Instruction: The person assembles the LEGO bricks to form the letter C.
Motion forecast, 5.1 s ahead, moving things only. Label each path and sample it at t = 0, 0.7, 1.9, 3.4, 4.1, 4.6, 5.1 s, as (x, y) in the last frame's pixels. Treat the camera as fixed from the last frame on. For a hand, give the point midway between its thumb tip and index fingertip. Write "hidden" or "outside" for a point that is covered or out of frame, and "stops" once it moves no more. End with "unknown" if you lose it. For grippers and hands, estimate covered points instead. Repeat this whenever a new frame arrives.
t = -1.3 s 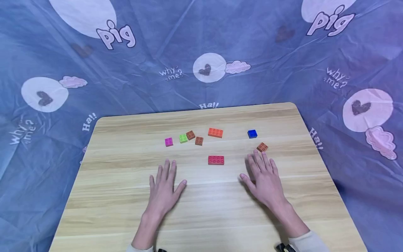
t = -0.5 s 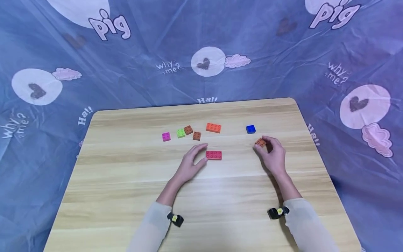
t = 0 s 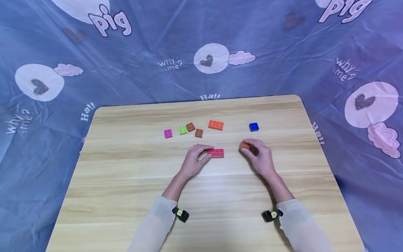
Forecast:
brown square LEGO brick: (244, 146) (225, 151) (225, 154) (227, 157) stops
magenta square LEGO brick: (168, 133) (168, 133) (168, 133) (192, 153) (207, 156) stops
left hand: (217, 152) (217, 153) (218, 154) (198, 154) (215, 155) (217, 159) (218, 158)
right hand: (248, 146) (226, 152) (226, 155) (227, 159) stops

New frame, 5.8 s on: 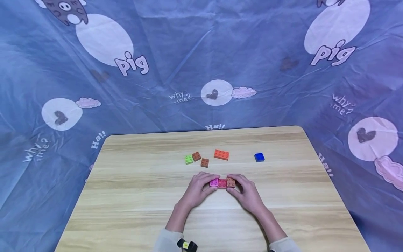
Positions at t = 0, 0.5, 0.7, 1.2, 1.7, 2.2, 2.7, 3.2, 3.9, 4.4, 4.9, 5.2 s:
lime green square LEGO brick: (188, 160) (188, 160) (188, 160) (190, 161) (200, 172) (212, 179) stops
left hand: (223, 183) (196, 163) (190, 157) (195, 161) (204, 173) (216, 180) (219, 183) (223, 181) (223, 181) (224, 181) (223, 181) (219, 175)

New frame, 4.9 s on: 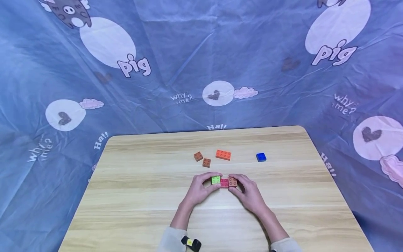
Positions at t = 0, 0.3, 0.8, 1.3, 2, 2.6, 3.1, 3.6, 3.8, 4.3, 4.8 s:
brown square LEGO brick: (207, 162) (207, 162) (207, 162) (207, 165) (209, 165) (209, 166) (215, 172) (216, 175) (216, 177) stops
left hand: (226, 182) (221, 176) (208, 162) (213, 165) (214, 166) (216, 167) (221, 174) (222, 177) (222, 179) stops

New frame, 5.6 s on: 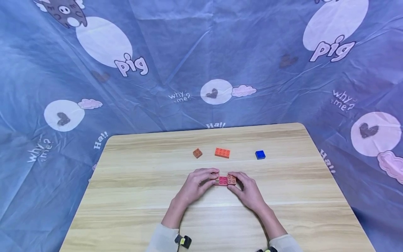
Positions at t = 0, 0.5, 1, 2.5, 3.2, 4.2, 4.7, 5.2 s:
brown square LEGO brick: (198, 153) (198, 153) (198, 153) (198, 153) (198, 153) (201, 153) (204, 151) (212, 160)
left hand: (221, 181) (222, 180) (223, 176) (196, 153) (201, 153) (205, 153) (209, 151) (217, 159)

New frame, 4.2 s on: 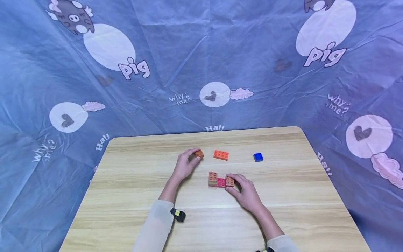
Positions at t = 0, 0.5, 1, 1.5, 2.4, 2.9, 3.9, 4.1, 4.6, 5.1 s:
brown square LEGO brick: (199, 154) (202, 152) (209, 160) (213, 167) (213, 172) stops
left hand: (203, 154) (207, 152) (214, 159) (218, 167) (219, 174) stops

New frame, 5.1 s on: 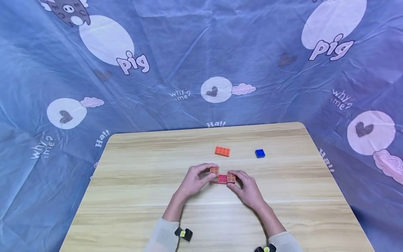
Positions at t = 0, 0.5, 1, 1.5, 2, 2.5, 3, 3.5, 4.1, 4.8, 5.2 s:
orange rectangular LEGO brick: (222, 151) (222, 151) (222, 151) (222, 151) (222, 151) (223, 151) (219, 150) (217, 158) (223, 168) stops
left hand: (221, 173) (222, 173) (223, 173) (216, 166) (212, 146) (224, 152) (219, 151) (217, 159) (223, 170) stops

